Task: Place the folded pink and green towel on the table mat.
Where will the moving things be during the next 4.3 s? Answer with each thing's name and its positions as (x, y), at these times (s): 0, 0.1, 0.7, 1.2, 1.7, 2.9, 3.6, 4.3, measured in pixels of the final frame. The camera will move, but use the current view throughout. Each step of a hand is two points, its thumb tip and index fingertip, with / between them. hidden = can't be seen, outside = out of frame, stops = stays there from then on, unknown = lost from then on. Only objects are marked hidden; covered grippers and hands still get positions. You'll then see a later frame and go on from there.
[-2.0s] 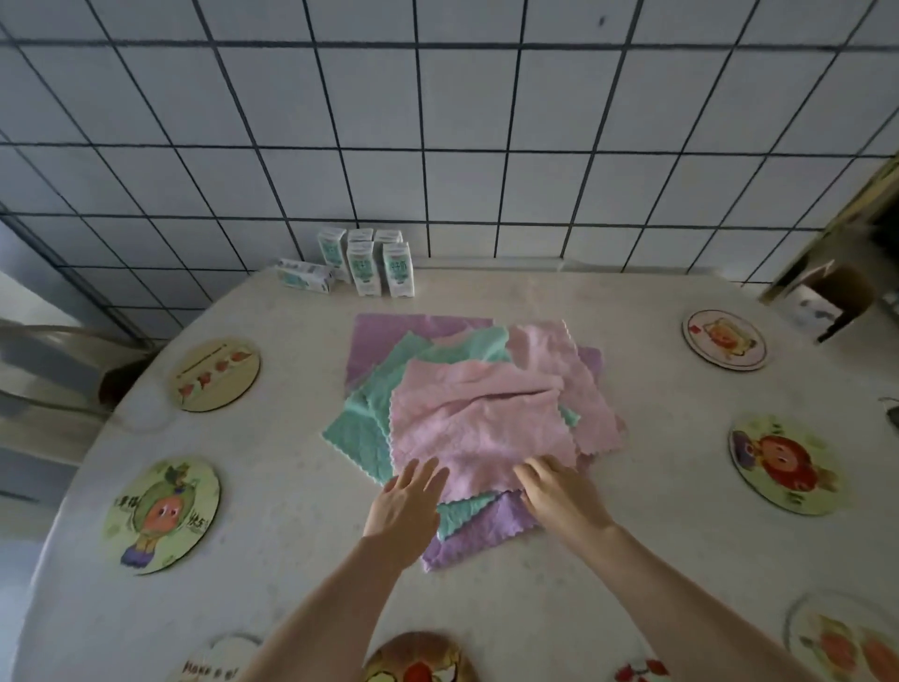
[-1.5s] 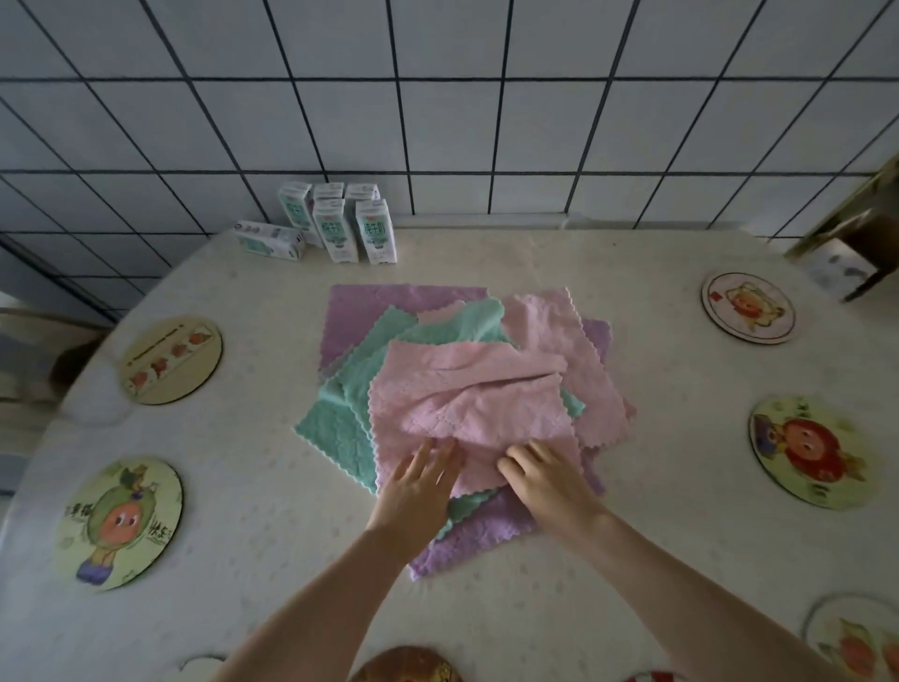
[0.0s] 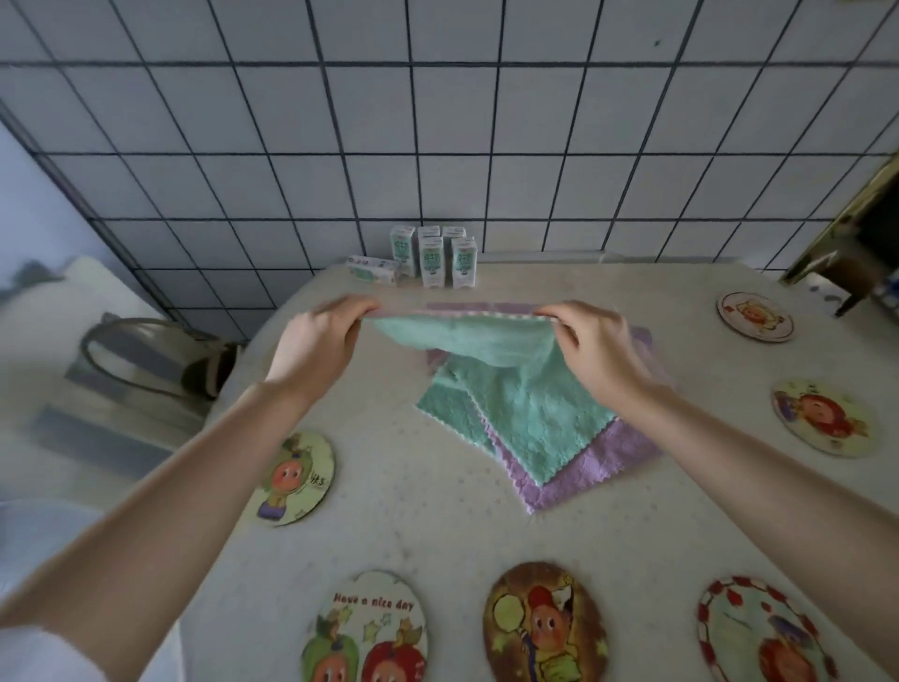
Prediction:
pink and green towel: (464, 336) (433, 373) (403, 547) (410, 555) (417, 531) (421, 525) (416, 519) (416, 519)
left hand: (351, 319)/(373, 301) (321, 382)/(348, 363) (301, 657)/(323, 633) (307, 584)/(312, 569) (327, 502)/(330, 499) (394, 560)/(401, 521) (422, 614)/(415, 550) (352, 614)/(332, 560)
right hand: (562, 323)/(544, 309) (535, 385)/(517, 369) (515, 630)/(491, 614) (507, 587)/(513, 603) (505, 493)/(509, 493) (503, 495)/(507, 481) (457, 593)/(440, 551) (530, 600)/(496, 572)

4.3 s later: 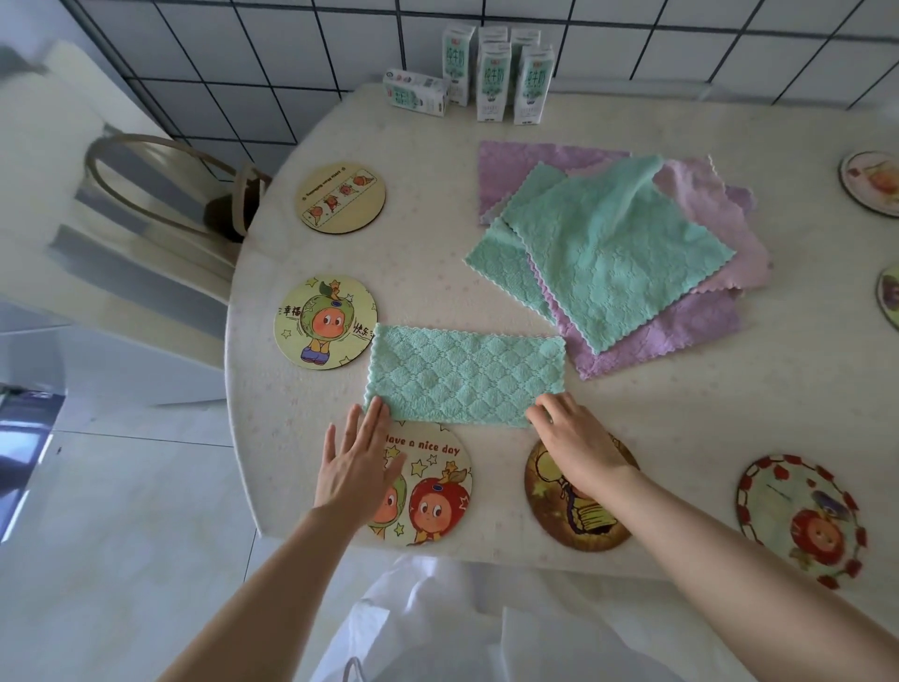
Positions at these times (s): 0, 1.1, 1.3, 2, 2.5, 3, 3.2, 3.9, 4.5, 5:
pink and green towel: (465, 375) (450, 402) (442, 424) (433, 395) (425, 388) (424, 387) (421, 389) (425, 387) (426, 386) (363, 226)
left hand: (404, 451)/(381, 403) (450, 474)/(476, 437) (429, 482)/(453, 454) (402, 402)/(394, 425) (383, 382)/(386, 403) (410, 418)/(404, 377) (414, 420)/(395, 367) (385, 397)/(385, 393) (407, 361)/(394, 371) (329, 209)/(330, 217)
right hand: (577, 454)/(545, 427) (518, 453)/(499, 438) (547, 477)/(475, 445) (465, 418)/(485, 430) (455, 383)/(476, 400) (462, 385)/(464, 353) (468, 413)/(445, 366) (471, 381)/(475, 368) (448, 372)/(462, 379) (390, 212)/(391, 214)

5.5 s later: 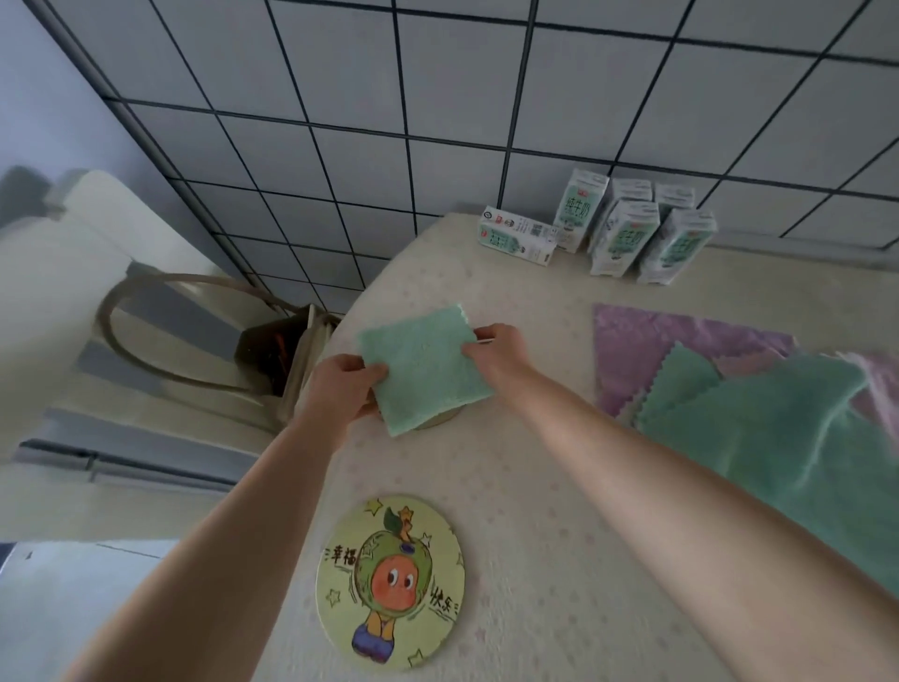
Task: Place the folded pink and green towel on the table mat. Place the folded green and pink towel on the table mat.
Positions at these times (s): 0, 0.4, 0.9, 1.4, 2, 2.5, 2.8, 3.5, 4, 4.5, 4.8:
green and pink towel: (794, 450) (794, 450) (794, 450) (794, 450) (767, 467) (817, 433) (825, 419) (660, 591) outside outside outside
left hand: (385, 369)/(380, 366) (390, 388)/(379, 387) (438, 400)/(429, 380) (663, 579)/(679, 547) (726, 609)/(751, 583) (723, 463)/(742, 428) (717, 375)/(742, 354) outside/(542, 664) outside outside outside
right hand: (464, 348)/(463, 337) (469, 343)/(467, 337) (581, 389)/(569, 381) (781, 578)/(768, 551) (800, 650)/(818, 661) outside outside outside outside outside outside

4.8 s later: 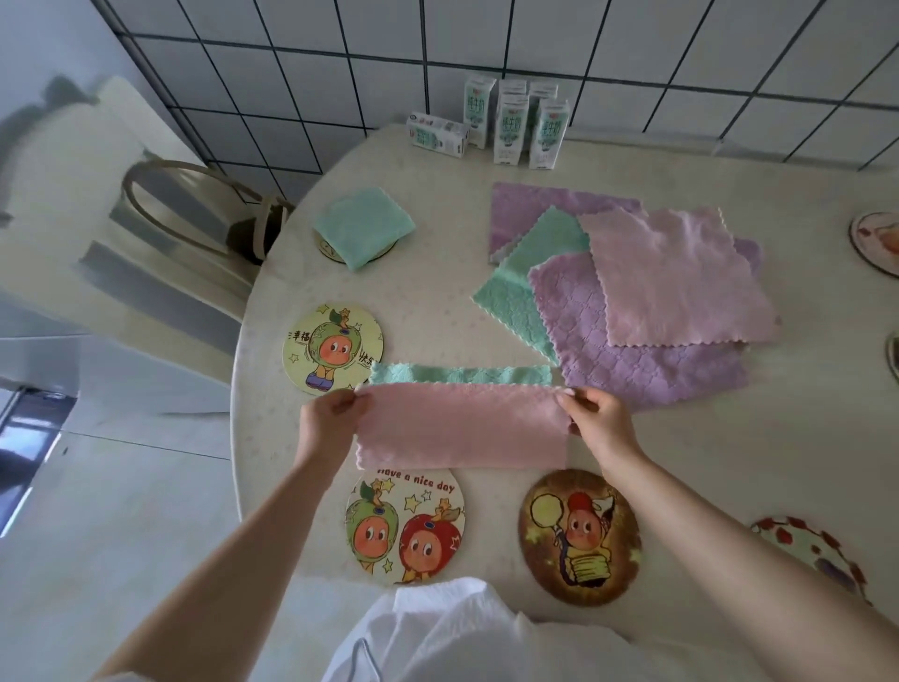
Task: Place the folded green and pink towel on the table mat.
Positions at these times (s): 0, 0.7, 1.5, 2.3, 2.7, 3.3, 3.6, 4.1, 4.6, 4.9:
green and pink towel: (462, 420) (461, 408) (462, 405) (462, 405) (465, 409) (474, 466) (474, 488) (461, 451) (459, 441) (457, 437)
left hand: (364, 402)/(370, 399) (371, 370)/(372, 391) (470, 494)/(467, 441) (401, 487)/(391, 440) (426, 488)/(426, 438) (486, 540)/(506, 507) (458, 555)/(481, 522) (439, 477)/(434, 502) (416, 442)/(421, 449) (409, 432)/(405, 437)
right hand: (559, 395)/(557, 397) (551, 371)/(553, 379) (521, 479)/(493, 446) (570, 492)/(533, 453) (554, 452)/(533, 452) (550, 514)/(516, 491) (569, 512)/(508, 496) (511, 488)/(507, 482) (502, 439)/(521, 453) (500, 429)/(514, 442)

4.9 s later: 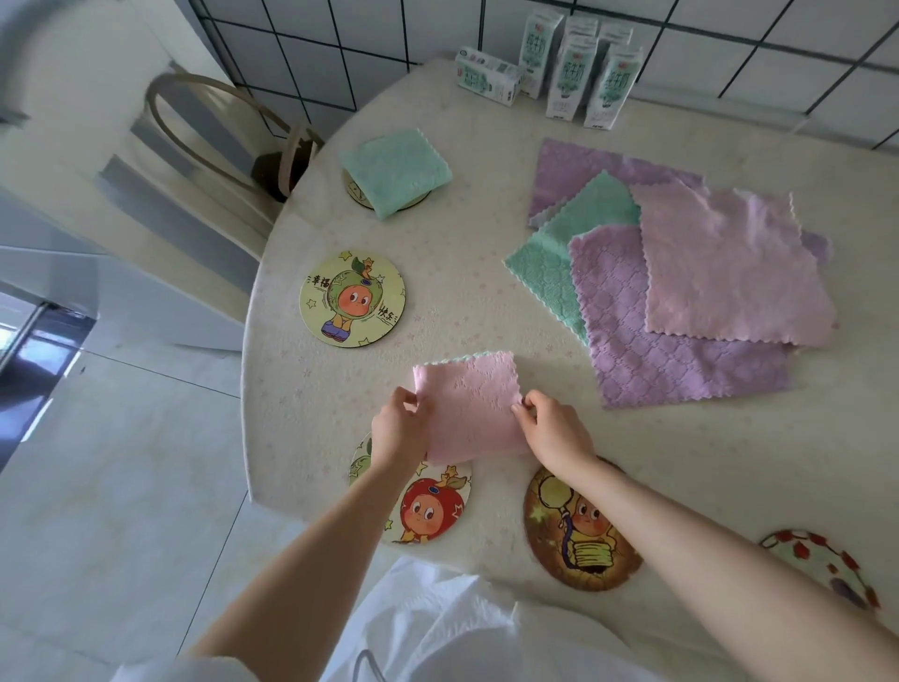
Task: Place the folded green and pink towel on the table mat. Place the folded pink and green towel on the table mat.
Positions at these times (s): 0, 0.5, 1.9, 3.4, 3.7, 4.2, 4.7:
green and pink towel: (471, 406) (471, 409) (485, 416) (354, 301) (362, 298) (351, 294) (351, 294)
left hand: (423, 395)/(418, 400) (452, 447)/(438, 384) (457, 399)/(449, 387) (300, 277)/(291, 273) (332, 266)/(327, 247) (564, 335)/(565, 309) (673, 340)/(696, 315)
right hand: (518, 403)/(530, 419) (516, 405)/(532, 419) (511, 409)/(516, 419) (392, 304)/(409, 307) (470, 319)/(473, 315) (666, 360)/(665, 353) (792, 377)/(779, 347)

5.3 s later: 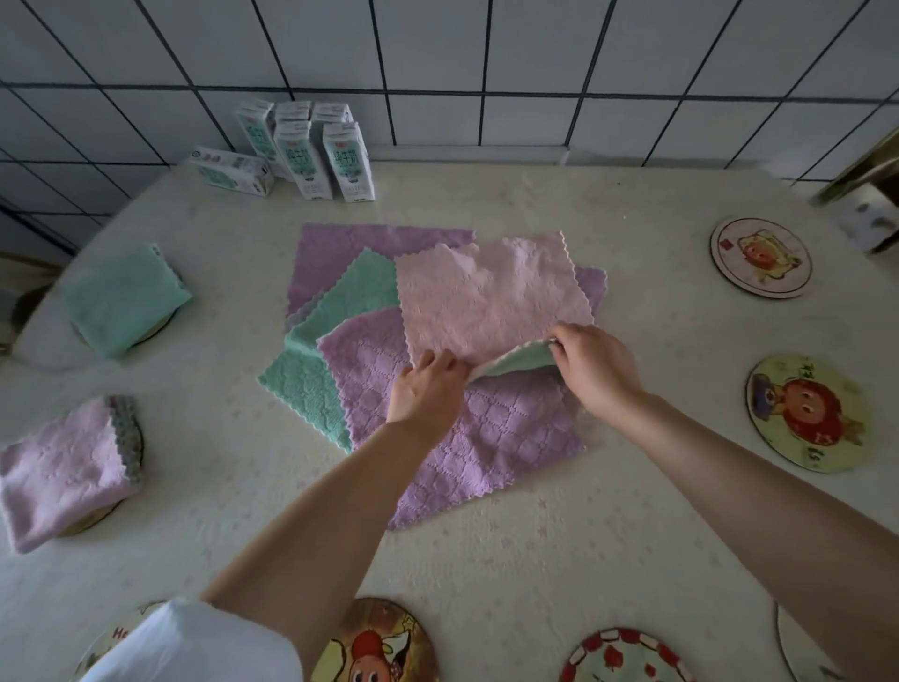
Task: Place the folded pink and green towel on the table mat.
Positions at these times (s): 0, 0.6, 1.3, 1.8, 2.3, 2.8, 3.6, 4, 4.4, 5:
pink and green towel: (492, 302) (492, 260) (276, 461) (242, 605) (240, 627) (263, 580) (274, 557) (259, 564) stops
left hand: (460, 378)/(472, 357) (401, 243)/(414, 240) (138, 536)/(164, 498) outside outside (133, 563)/(137, 558) (145, 518)/(150, 519) (216, 646)/(227, 584) outside/(254, 615) outside/(135, 638)
right hand: (555, 340)/(555, 339) (580, 249)/(585, 254) (385, 553)/(371, 542) outside outside (367, 549)/(371, 537) (373, 508)/(389, 514) (351, 580)/(355, 548) (333, 671)/(304, 624) (382, 668)/(344, 622)

